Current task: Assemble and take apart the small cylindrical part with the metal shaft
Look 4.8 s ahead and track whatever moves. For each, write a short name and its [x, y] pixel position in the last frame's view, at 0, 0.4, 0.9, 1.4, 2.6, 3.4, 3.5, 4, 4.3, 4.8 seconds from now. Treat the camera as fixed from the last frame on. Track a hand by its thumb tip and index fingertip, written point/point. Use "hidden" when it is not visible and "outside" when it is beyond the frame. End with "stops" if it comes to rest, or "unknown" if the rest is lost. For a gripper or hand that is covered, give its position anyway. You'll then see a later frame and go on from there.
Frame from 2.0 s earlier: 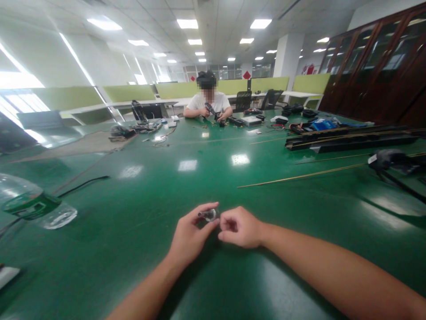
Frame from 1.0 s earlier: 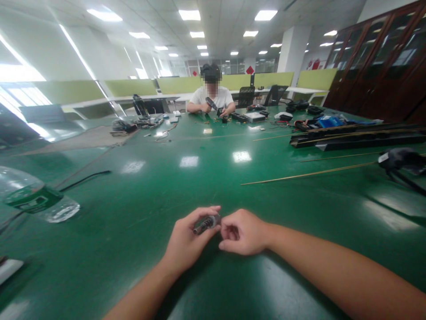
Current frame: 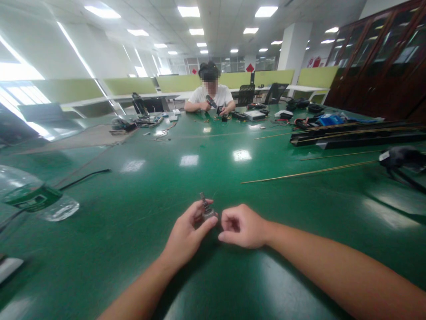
small cylindrical part with metal shaft: [208, 212] [209, 213] [208, 215] [213, 218] [213, 223] stops
left hand: [216, 218]/[212, 204] [216, 219]/[208, 199] [214, 222]/[207, 209] [216, 225]/[215, 216] [218, 228]/[217, 220] [216, 227]/[216, 218] stops
right hand: [219, 241]/[227, 235] [223, 223]/[223, 215] [224, 226]/[219, 213] [225, 226]/[218, 214] [223, 229]/[218, 224] [221, 230]/[221, 228] [220, 230]/[221, 229] [221, 226]/[220, 228] stops

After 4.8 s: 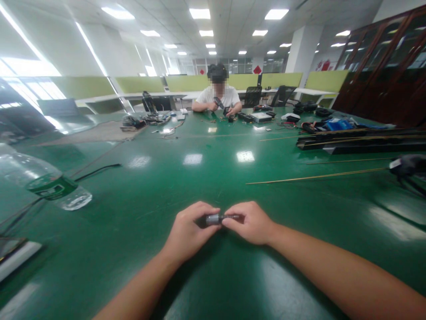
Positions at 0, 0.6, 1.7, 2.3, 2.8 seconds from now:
right hand: [224, 222]/[224, 224] [225, 221]/[224, 220] [229, 219]/[229, 218] [230, 219]/[231, 219] [232, 222]/[234, 224]

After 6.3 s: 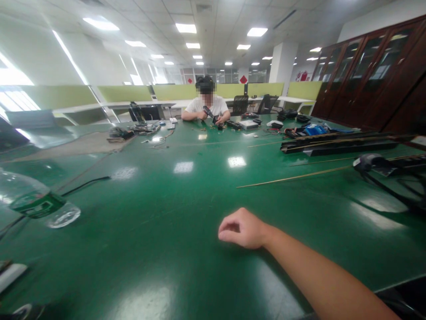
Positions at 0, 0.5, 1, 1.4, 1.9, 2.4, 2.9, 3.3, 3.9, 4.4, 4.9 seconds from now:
small cylindrical part with metal shaft: hidden hidden [152, 246] [216, 223] [214, 235] [215, 231] stops
right hand: [218, 239]/[220, 238] [218, 242]/[219, 238] [220, 242]/[230, 240] [225, 234]/[229, 228] [221, 246]/[230, 237] [219, 239]/[227, 236] [219, 239]/[225, 236] [220, 238]/[224, 233] [224, 236]/[222, 230] stops

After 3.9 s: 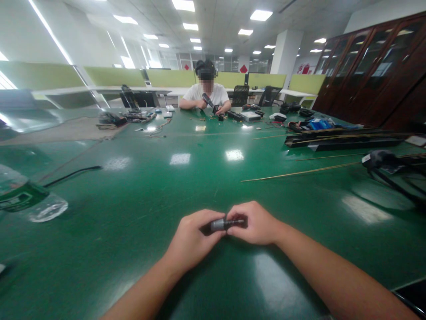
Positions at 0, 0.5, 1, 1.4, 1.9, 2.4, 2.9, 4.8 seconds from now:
small cylindrical part with metal shaft: [220, 225] [221, 225] [220, 224] [218, 223] [216, 220] [213, 218] [212, 217] hidden
left hand: [223, 230]/[227, 221] [225, 231]/[228, 222] [223, 229]/[227, 220] [221, 228]/[224, 218] [219, 225]/[223, 216] [216, 223]/[219, 212] [215, 222]/[218, 211] unknown
right hand: [230, 233]/[228, 227] [229, 230]/[227, 227] [229, 229]/[227, 228] [231, 227]/[228, 225] [230, 225]/[230, 223] [232, 221]/[232, 219] [234, 219]/[234, 217] [225, 229]/[230, 231]

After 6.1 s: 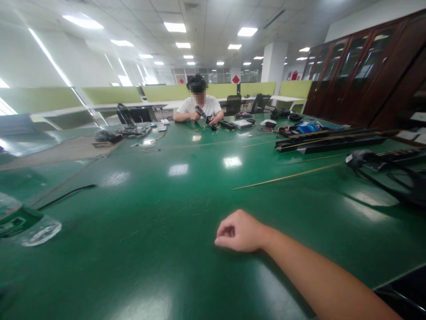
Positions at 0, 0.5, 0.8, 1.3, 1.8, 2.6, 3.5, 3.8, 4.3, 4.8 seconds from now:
small cylindrical part with metal shaft: hidden hidden hidden [214, 230] [212, 235] [213, 230] [209, 222] [210, 228] stops
right hand: [216, 245]/[218, 242] [217, 245]/[218, 243] [217, 245]/[218, 243] [219, 242]/[226, 238] [217, 239]/[230, 239] [217, 239]/[228, 239] [219, 241]/[223, 239] [220, 236]/[219, 228] [221, 236]/[218, 227] [220, 236]/[218, 234]

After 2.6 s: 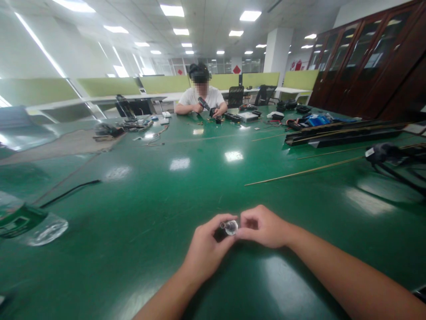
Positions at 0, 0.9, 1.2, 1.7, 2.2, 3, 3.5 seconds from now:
small cylindrical part with metal shaft: [230, 228] [225, 219] [227, 225] stops
left hand: [236, 235]/[237, 222] [229, 227]/[228, 217] [226, 230]/[230, 218] [228, 232]/[230, 223] [230, 232]/[233, 224] [228, 231]/[231, 223] [227, 231]/[230, 222]
right hand: [236, 237]/[246, 237] [237, 239]/[240, 236] [237, 234]/[235, 225] [238, 234]/[234, 225] [237, 233]/[235, 231] [238, 231]/[236, 231] [240, 229]/[238, 228]

